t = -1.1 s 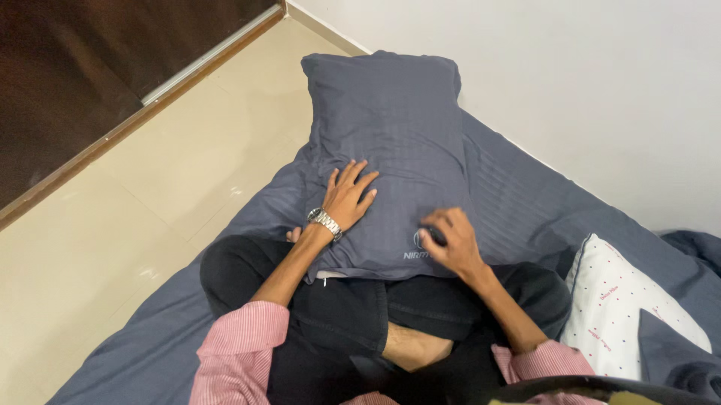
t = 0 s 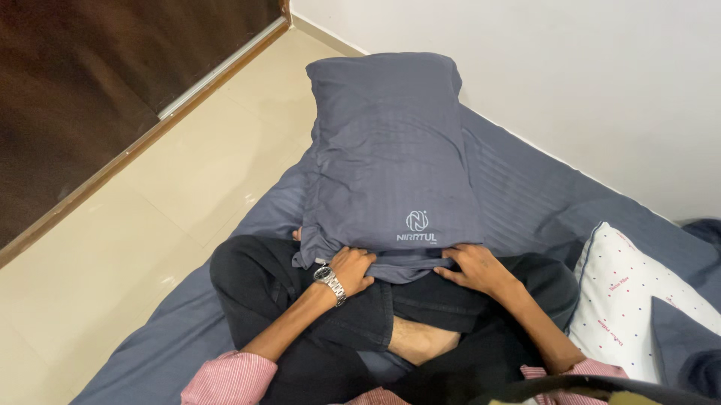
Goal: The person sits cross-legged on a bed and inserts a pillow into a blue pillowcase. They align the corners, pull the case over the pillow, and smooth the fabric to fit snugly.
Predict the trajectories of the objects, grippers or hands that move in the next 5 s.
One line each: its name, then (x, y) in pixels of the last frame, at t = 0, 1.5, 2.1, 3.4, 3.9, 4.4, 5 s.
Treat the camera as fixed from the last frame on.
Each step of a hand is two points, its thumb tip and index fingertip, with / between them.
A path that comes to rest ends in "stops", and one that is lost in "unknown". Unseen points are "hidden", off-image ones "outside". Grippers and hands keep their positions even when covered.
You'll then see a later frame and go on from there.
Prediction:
left hand: (371, 280)/(373, 261) (366, 284)/(361, 273) (338, 276)/(339, 238) (329, 252)/(323, 246) (287, 213)/(289, 206) (377, 285)/(385, 247) (408, 265)/(405, 262)
right hand: (437, 271)/(446, 253) (472, 266)/(475, 249) (482, 259)/(476, 241) (489, 254)/(497, 235) (491, 244)/(494, 218) (484, 242)/(489, 220) (471, 277)/(469, 267)

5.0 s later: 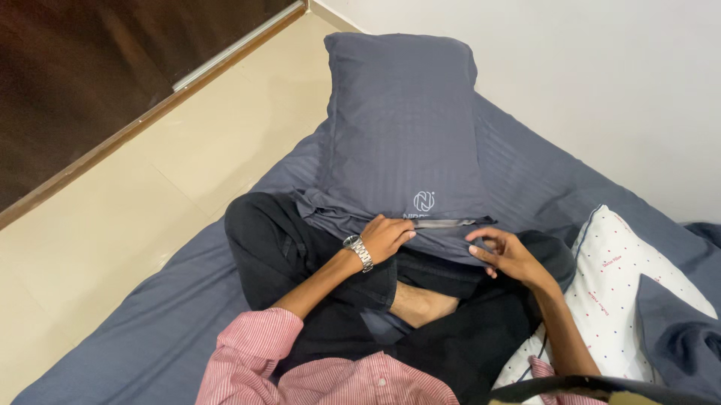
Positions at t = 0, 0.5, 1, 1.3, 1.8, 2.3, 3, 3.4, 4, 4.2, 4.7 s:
pillow in blue pillowcase: (403, 146) (409, 133) (412, 130) (411, 124) (408, 124) (415, 122) (414, 136) (423, 135) (424, 134) (421, 133) (423, 141)
left hand: (414, 233)/(410, 232) (356, 225)/(368, 199) (332, 211)/(334, 192) (329, 176)/(323, 178) (363, 224)/(374, 197) (352, 135)/(356, 126) (367, 226)/(368, 205) (356, 198)/(350, 195) (352, 165)/(340, 176) (352, 176)/(343, 181) (368, 130)/(357, 136)
right hand: (472, 246)/(471, 238) (527, 211)/(519, 210) (504, 185)/(505, 177) (497, 164)/(505, 162) (476, 167)/(485, 170) (517, 142)/(512, 157) (469, 184)/(476, 185) (495, 172)/(498, 173) (539, 161)/(534, 168) (474, 175)/(478, 177) (491, 151)/(482, 162)

